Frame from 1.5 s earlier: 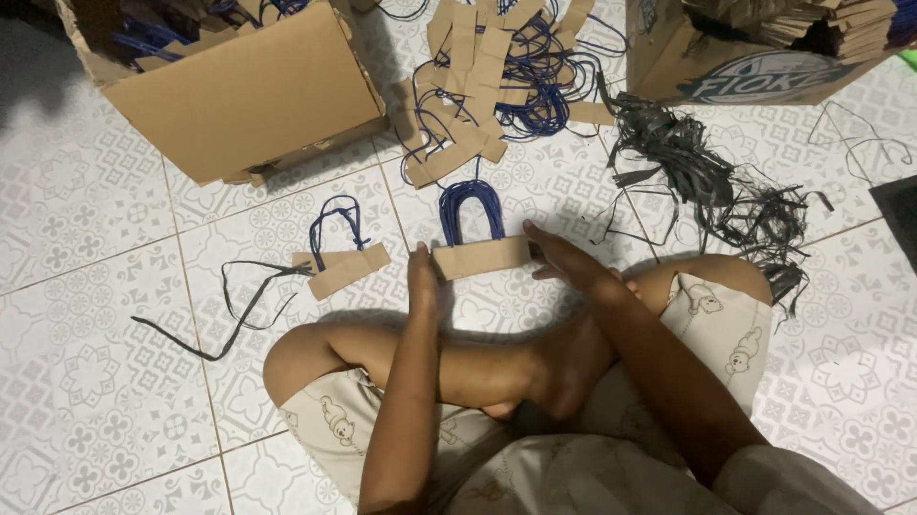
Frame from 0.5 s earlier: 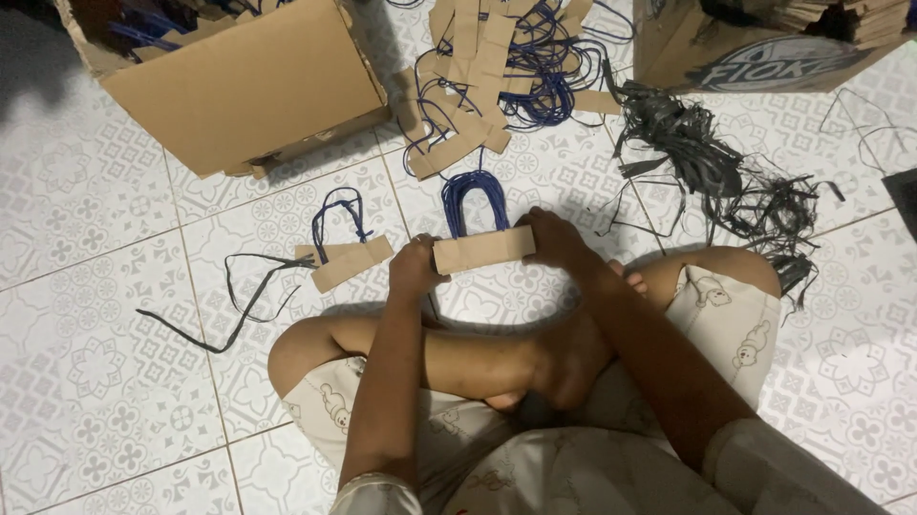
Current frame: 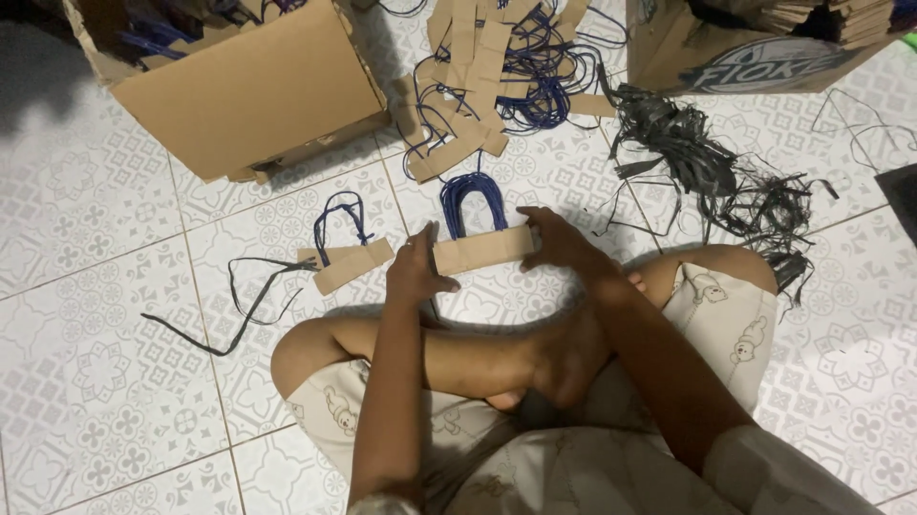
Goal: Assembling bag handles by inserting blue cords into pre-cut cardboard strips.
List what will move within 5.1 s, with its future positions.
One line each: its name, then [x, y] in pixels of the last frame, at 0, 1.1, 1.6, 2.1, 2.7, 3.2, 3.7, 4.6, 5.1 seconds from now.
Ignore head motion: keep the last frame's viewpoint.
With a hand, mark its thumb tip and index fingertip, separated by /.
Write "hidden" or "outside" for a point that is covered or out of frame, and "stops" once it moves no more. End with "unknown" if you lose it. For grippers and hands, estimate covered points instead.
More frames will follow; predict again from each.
cardboard strip with blue cord loop: [447, 153] [447, 153] [447, 153] [447, 153] [468, 145] [486, 129] [484, 221] [492, 248] [491, 241]
left hand: [458, 291]/[431, 225] [456, 273]/[447, 237] [470, 228]/[454, 207] [436, 190]/[432, 181] [432, 175]/[427, 165] [437, 174]/[422, 157] [450, 232]/[439, 223] [502, 264]/[496, 224] [494, 270]/[490, 218]
right hand: [521, 269]/[520, 211] [519, 258]/[509, 228] [524, 216]/[528, 199] [522, 158]/[515, 155] [487, 146]/[500, 136] [524, 131]/[527, 130] [541, 212]/[537, 195] [526, 247]/[519, 235] [516, 256]/[520, 222]

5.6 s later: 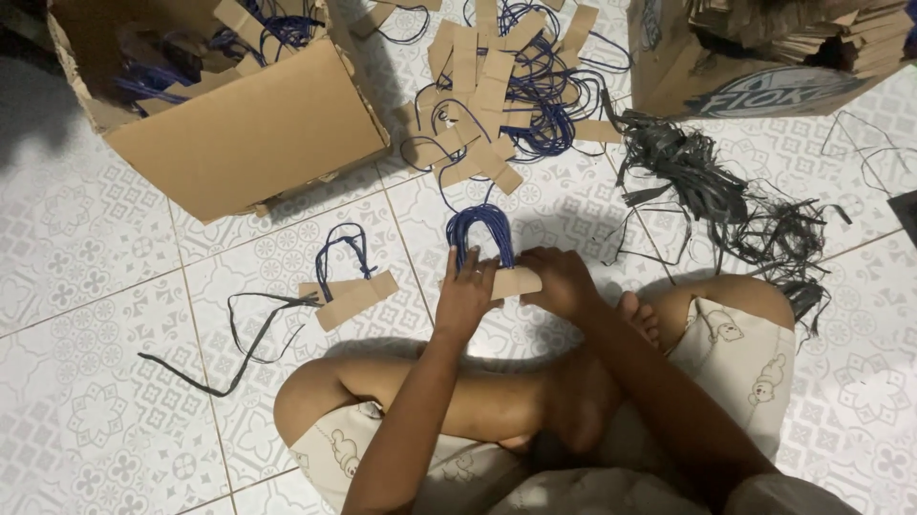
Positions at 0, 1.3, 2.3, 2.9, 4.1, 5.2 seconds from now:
cardboard strip with blue cord loop: [491, 166] [504, 206] [507, 313] [510, 321] [507, 331] [509, 332]
left hand: [500, 304]/[495, 258] [446, 253]/[447, 224] [468, 295]/[475, 273] [456, 288]/[466, 258] [454, 262]/[469, 264] [484, 280]/[483, 265]
right hand: [525, 304]/[518, 265] [554, 218]/[558, 208] [552, 272]/[548, 263] [547, 276]/[542, 267] [541, 287]/[535, 278] [542, 287]/[536, 280]

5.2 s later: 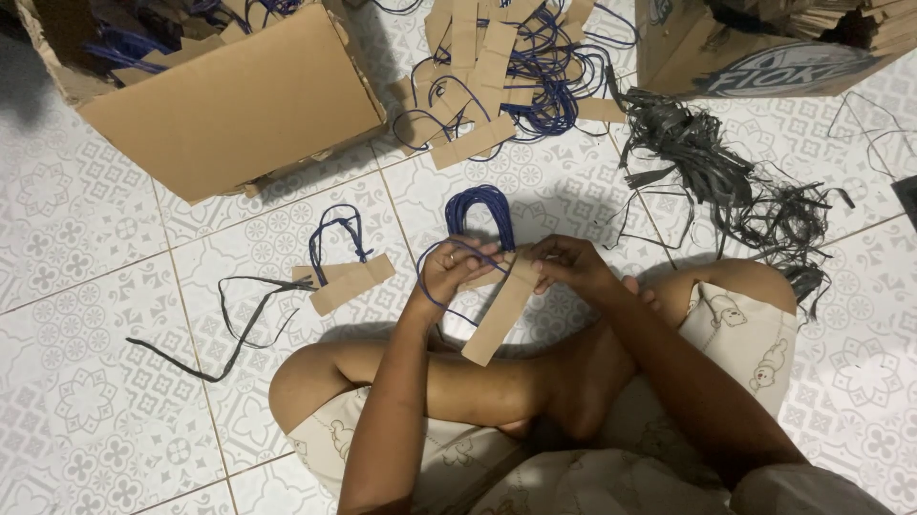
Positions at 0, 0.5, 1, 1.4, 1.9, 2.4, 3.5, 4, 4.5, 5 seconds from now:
cardboard strip with blue cord loop: [503, 310] [505, 310] [503, 256] [493, 270] stops
left hand: [477, 258]/[477, 243] [481, 257]/[484, 247] [472, 289]/[460, 273] [462, 287]/[444, 272] [478, 303]/[441, 245] [463, 296]/[443, 257] [513, 297]/[499, 237] [482, 254]/[455, 208] [444, 225]/[446, 208] [445, 221]/[446, 208]
right hand: [537, 265]/[531, 258] [535, 266]/[531, 258] [545, 239]/[551, 219] [524, 272]/[526, 242] [516, 283]/[518, 239] [520, 275]/[519, 242] [503, 283]/[496, 263] [524, 215]/[520, 198] [502, 152]/[491, 129] [499, 159]/[491, 123]

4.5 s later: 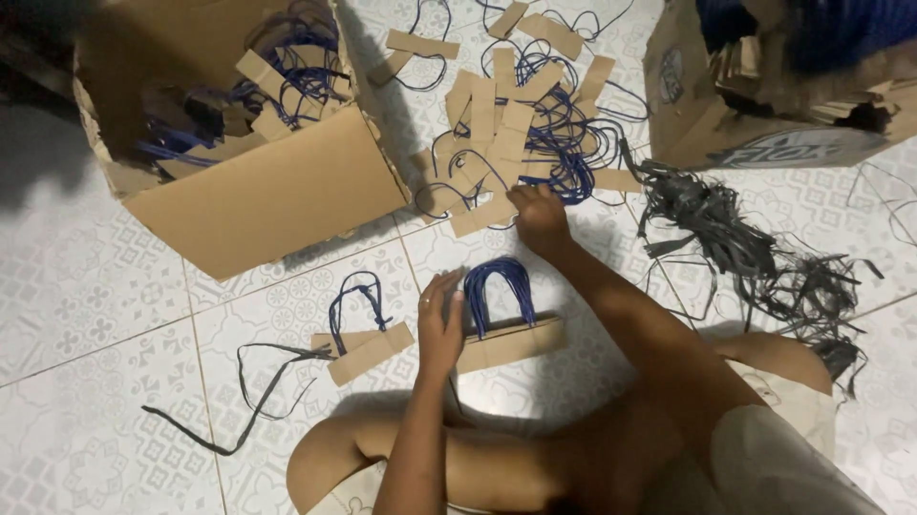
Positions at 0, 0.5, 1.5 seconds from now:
cardboard strip with blue cord loop: [489, 213] [487, 207] [513, 350]
left hand: [461, 295]/[463, 277] [462, 291]/[463, 277] [525, 364]/[506, 313]
right hand: [518, 216]/[507, 195] [515, 222]/[507, 189] [541, 356]/[527, 324]

